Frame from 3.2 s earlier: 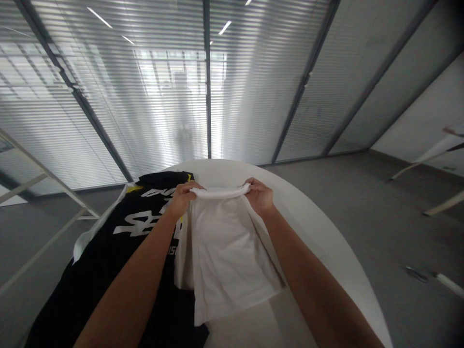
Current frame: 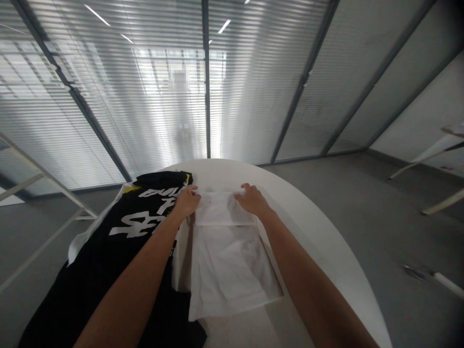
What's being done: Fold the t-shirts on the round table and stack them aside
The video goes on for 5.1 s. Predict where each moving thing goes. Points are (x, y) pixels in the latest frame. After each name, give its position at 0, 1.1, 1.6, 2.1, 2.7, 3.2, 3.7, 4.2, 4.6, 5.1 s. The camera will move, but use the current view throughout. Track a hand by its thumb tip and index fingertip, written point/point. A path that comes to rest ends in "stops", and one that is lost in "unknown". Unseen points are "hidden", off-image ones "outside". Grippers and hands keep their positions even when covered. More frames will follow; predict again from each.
white t-shirt: (227, 251) (226, 243) (221, 213) (220, 216) (221, 224) (217, 228) (227, 245) (235, 274) (242, 269) (304, 209)
left hand: (197, 196)/(197, 189) (204, 191)/(201, 189) (199, 185)/(195, 182) (191, 197)/(194, 194) (200, 195)/(202, 201) (215, 207)/(213, 200) (217, 227)/(208, 208) (218, 275)/(221, 248) (199, 257)/(202, 236) (199, 261)/(199, 247)

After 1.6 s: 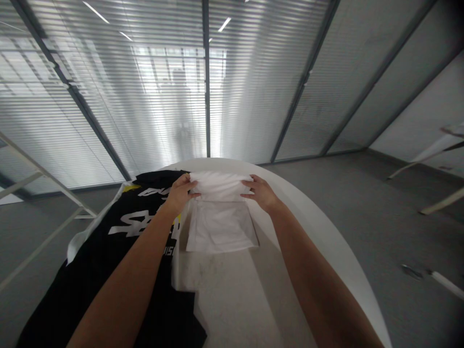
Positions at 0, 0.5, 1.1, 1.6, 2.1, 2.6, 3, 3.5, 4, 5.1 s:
white t-shirt: (220, 211) (220, 214) (220, 222) (217, 226) (226, 242) (234, 267) (240, 262) (303, 207) (310, 215) (325, 220)
left hand: (199, 183)/(195, 180) (191, 195)/(194, 192) (200, 194)/(202, 199) (215, 206)/(212, 199) (216, 224)/(207, 207) (218, 272)/(220, 246) (199, 254)/(201, 234) (198, 259)/(199, 245) (198, 258)/(198, 246) (163, 263)/(155, 245)
right hand: (243, 183)/(245, 181) (253, 195)/(247, 191) (239, 195)/(236, 197) (220, 204)/(221, 194) (236, 226)/(241, 211) (247, 247)/(252, 238) (261, 238)/(264, 230) (320, 215)/(332, 212) (333, 225)/(344, 214) (244, 243)/(246, 225)

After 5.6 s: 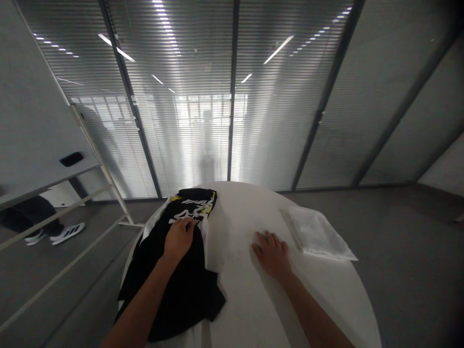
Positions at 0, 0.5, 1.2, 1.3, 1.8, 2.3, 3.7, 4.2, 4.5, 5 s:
black t-shirt with white and yellow print: (173, 244) (196, 239) (200, 242) (200, 243) (200, 254) (200, 261) (243, 158) (242, 283) (240, 285) (232, 266)
left hand: (193, 223)/(194, 222) (239, 240)/(241, 246) (207, 256)/(211, 252) (213, 257)/(218, 252) (219, 290)/(226, 270) (186, 294)/(193, 272) (171, 130)/(173, 130) unknown
right hand: (257, 245)/(258, 234) (256, 246)/(259, 234) (259, 246)/(259, 236) (261, 247)/(259, 237) (255, 248)/(249, 244) (215, 275)/(214, 270) (331, 143)/(321, 149) (354, 318)/(336, 309) (306, 284)/(296, 280) (249, 229)/(246, 226)

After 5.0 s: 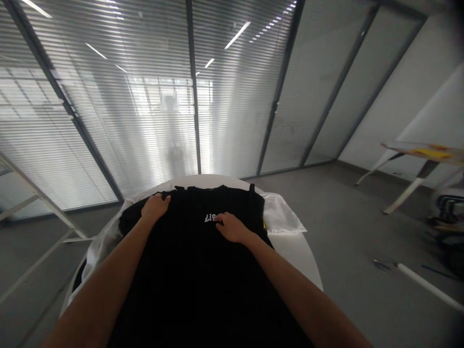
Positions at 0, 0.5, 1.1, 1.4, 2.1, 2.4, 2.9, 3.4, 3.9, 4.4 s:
black t-shirt with white and yellow print: (203, 266) (203, 257) (202, 257) (202, 256) (203, 254) (203, 256) (203, 256) (201, 252) (198, 249) (198, 247)
left hand: (169, 197)/(163, 199) (154, 205)/(152, 202) (150, 208)/(155, 201) (159, 193)/(157, 200) (146, 191)/(146, 194) (145, 195)/(145, 198) (146, 195)/(147, 197) (146, 192)/(148, 195) (144, 191)/(147, 193) (146, 188)/(149, 191)
right hand: (218, 224)/(215, 221) (208, 223)/(207, 216) (208, 223)/(206, 216) (208, 223)/(207, 215) (208, 222)/(207, 215) (208, 222)/(207, 215) (207, 223)/(206, 216) (195, 207)/(194, 201) (170, 205)/(174, 197) (177, 216)/(176, 205)

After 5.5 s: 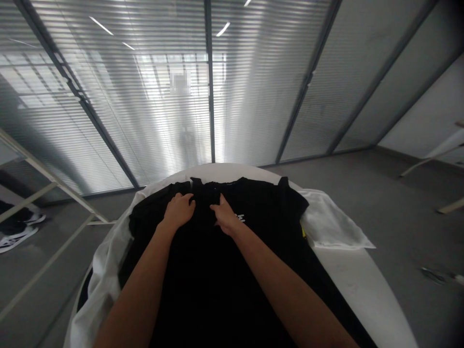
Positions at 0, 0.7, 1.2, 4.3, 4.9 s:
black t-shirt with white and yellow print: (223, 263) (223, 265) (224, 263) hidden (244, 265)
left hand: (194, 201)/(193, 194) (194, 198)/(194, 189) (201, 209)/(199, 196) stops
right hand: (210, 207)/(213, 191) (212, 211)/(215, 191) (212, 214)/(212, 205) unknown

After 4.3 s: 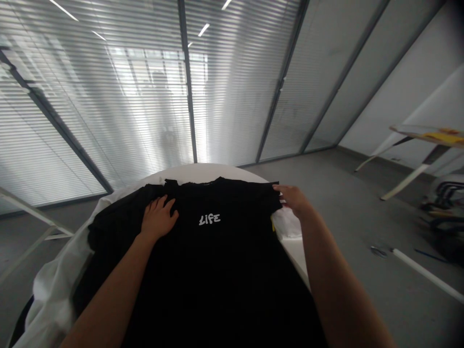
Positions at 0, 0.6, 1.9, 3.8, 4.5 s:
left hand: (176, 211)/(174, 199) (176, 210)/(174, 199) (176, 210)/(174, 200) (216, 185)/(219, 181) (215, 187)/(215, 180)

